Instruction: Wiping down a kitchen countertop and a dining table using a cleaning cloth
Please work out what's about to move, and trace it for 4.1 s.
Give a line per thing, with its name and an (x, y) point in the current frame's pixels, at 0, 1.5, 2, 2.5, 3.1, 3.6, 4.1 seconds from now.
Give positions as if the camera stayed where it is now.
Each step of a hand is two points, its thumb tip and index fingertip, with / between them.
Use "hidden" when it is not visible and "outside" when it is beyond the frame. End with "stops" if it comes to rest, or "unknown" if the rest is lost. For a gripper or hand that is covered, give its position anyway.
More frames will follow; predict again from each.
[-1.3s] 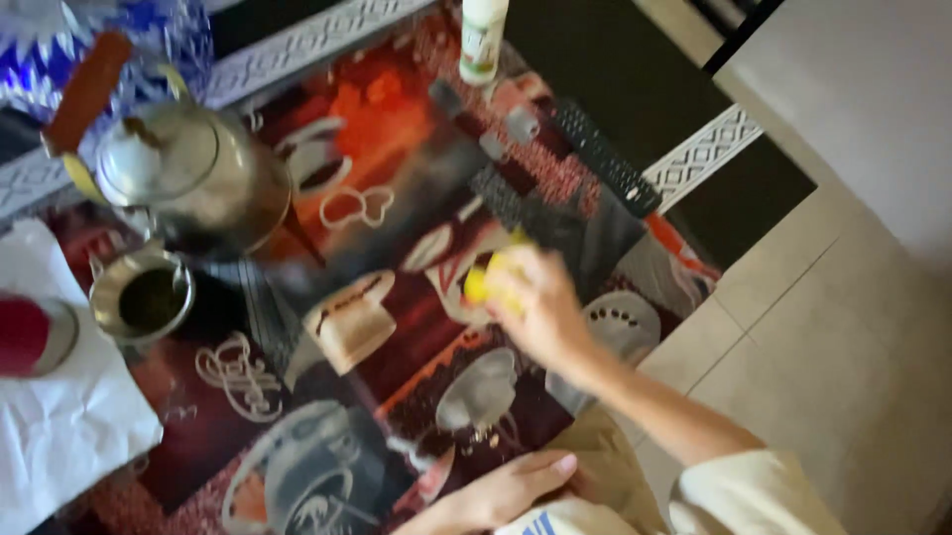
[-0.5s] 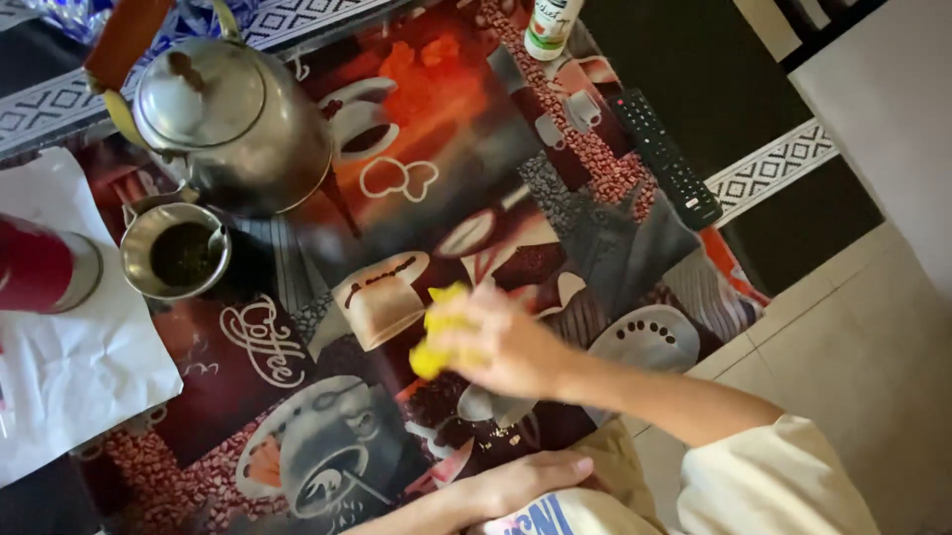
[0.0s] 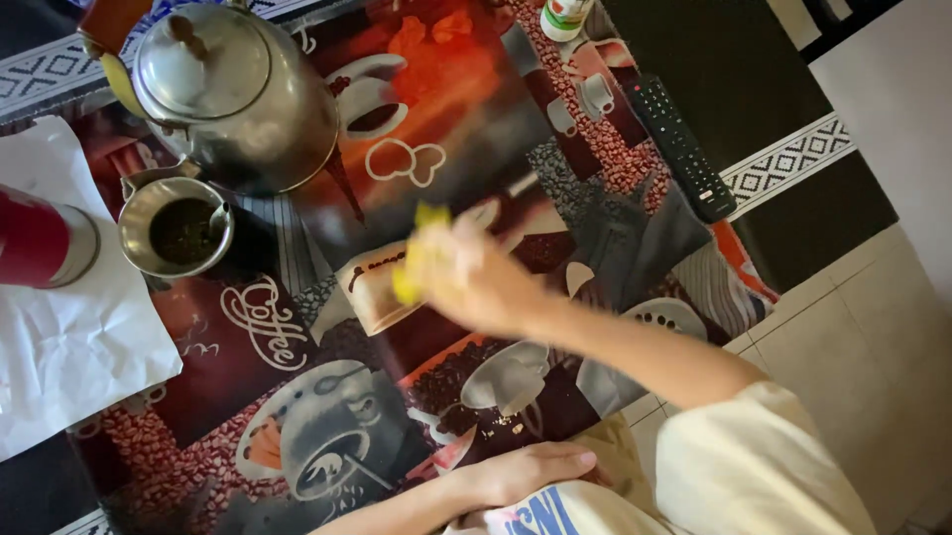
yellow cleaning cloth: (421, 256) (580, 284) (634, 246) (678, 273) (647, 242) (601, 264) (530, 326)
left hand: (593, 457)/(604, 477) (618, 462)/(617, 402) (615, 466)/(625, 415) (614, 467)/(616, 408) (620, 473)/(619, 412) (618, 469)/(620, 417) (621, 461)/(631, 423)
right hand: (407, 278)/(403, 281) (562, 309)/(562, 287) (615, 261)/(627, 241) (661, 286)/(680, 265) (637, 251)/(653, 232) (601, 264)/(598, 257) (527, 351)/(520, 340)

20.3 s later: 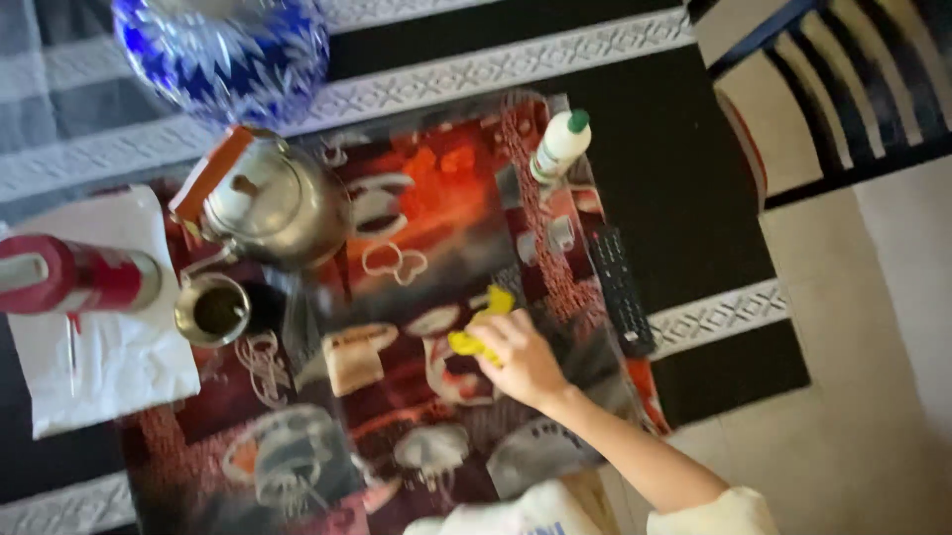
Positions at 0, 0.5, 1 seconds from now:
yellow cleaning cloth: (482, 330) (595, 320) (783, 284)
coffee-print table mat: (364, 320) (396, 309) (412, 297)
right hand: (480, 352)/(473, 327) (598, 344)/(586, 328) (771, 289)/(777, 270)

